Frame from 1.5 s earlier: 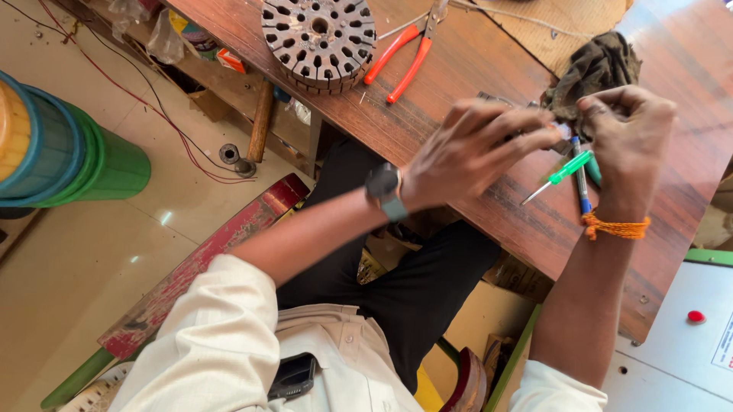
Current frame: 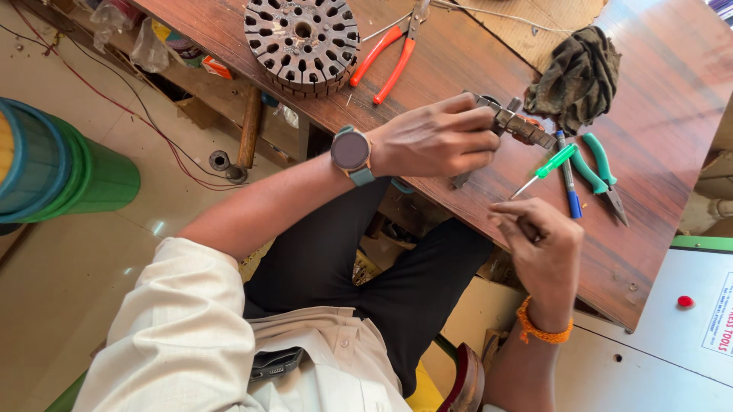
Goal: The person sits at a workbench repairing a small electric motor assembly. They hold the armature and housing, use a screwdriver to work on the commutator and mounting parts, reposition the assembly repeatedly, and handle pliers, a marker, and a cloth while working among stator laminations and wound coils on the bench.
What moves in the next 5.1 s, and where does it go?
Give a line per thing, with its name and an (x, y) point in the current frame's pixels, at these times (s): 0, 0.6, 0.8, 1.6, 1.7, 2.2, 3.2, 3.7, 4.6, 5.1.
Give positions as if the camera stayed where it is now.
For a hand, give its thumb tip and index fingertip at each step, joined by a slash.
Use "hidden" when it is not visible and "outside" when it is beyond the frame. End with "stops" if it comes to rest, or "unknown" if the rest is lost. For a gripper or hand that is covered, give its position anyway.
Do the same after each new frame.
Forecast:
thin copper winding wire: (495, 192) (526, 101) (541, 98) (545, 154) (526, 160) (536, 154) (481, 198) (526, 120) (569, 98) (543, 150)
left hand: (471, 156)/(483, 148) (497, 139)/(494, 136) (499, 133)/(498, 130) (507, 137)/(563, 109) (505, 138)/(550, 117) (507, 138)/(581, 82) (480, 154)/(475, 152) (494, 153)/(492, 145) (512, 126)/(570, 108) (503, 134)/(554, 101)
right hand: (497, 212)/(500, 205) (543, 90)/(541, 88) (560, 87)/(560, 83) (553, 163)/(553, 159) (532, 172)/(531, 166) (536, 170)/(538, 165) (477, 211)/(478, 205) (541, 113)/(545, 113) (596, 96)/(595, 98) (551, 158)/(552, 157)

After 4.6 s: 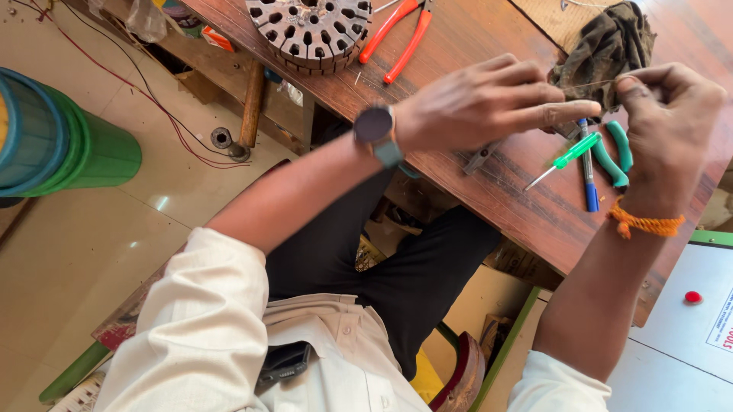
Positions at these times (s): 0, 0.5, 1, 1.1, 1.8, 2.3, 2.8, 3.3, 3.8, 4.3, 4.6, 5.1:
thin copper winding wire: (593, 84) (561, 141) (498, 177) (493, 190) (546, 105) (590, 86) (600, 120) (553, 132) (498, 162) (524, 177) (559, 103) (571, 76)
left hand: (530, 114)/(598, 98) (519, 122)/(578, 88) (507, 128)/(540, 130) (491, 141)/(499, 142) (506, 137)/(498, 70) (526, 112)/(550, 68) (558, 131)/(643, 38) (533, 122)/(577, 88) (525, 116)/(574, 116) (484, 144)/(485, 138) (503, 132)/(496, 118) (516, 121)/(513, 118)
right hand: (623, 83)/(622, 84) (570, 150)/(571, 149) (499, 189)/(500, 184) (496, 200)/(498, 194) (563, 94)/(572, 98) (609, 75)/(610, 73) (618, 133)/(620, 138) (549, 147)/(554, 146) (495, 176)/(496, 170) (532, 190)/(537, 182) (573, 100)/(580, 105) (595, 69)/(592, 64)

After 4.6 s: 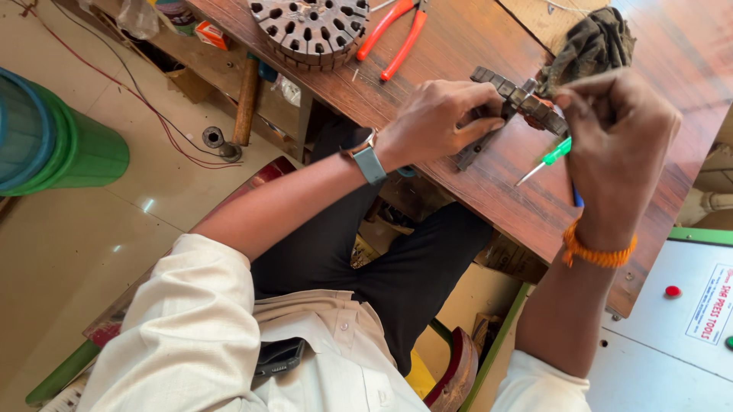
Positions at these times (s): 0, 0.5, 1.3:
thin copper winding wire: (550, 98) (559, 76) (577, 121)
left hand: (497, 127)/(491, 114) (509, 117)/(506, 114) (550, 124)/(640, 31)
right hand: (563, 96)/(569, 101) (581, 69)/(578, 64) (583, 130)/(584, 133)

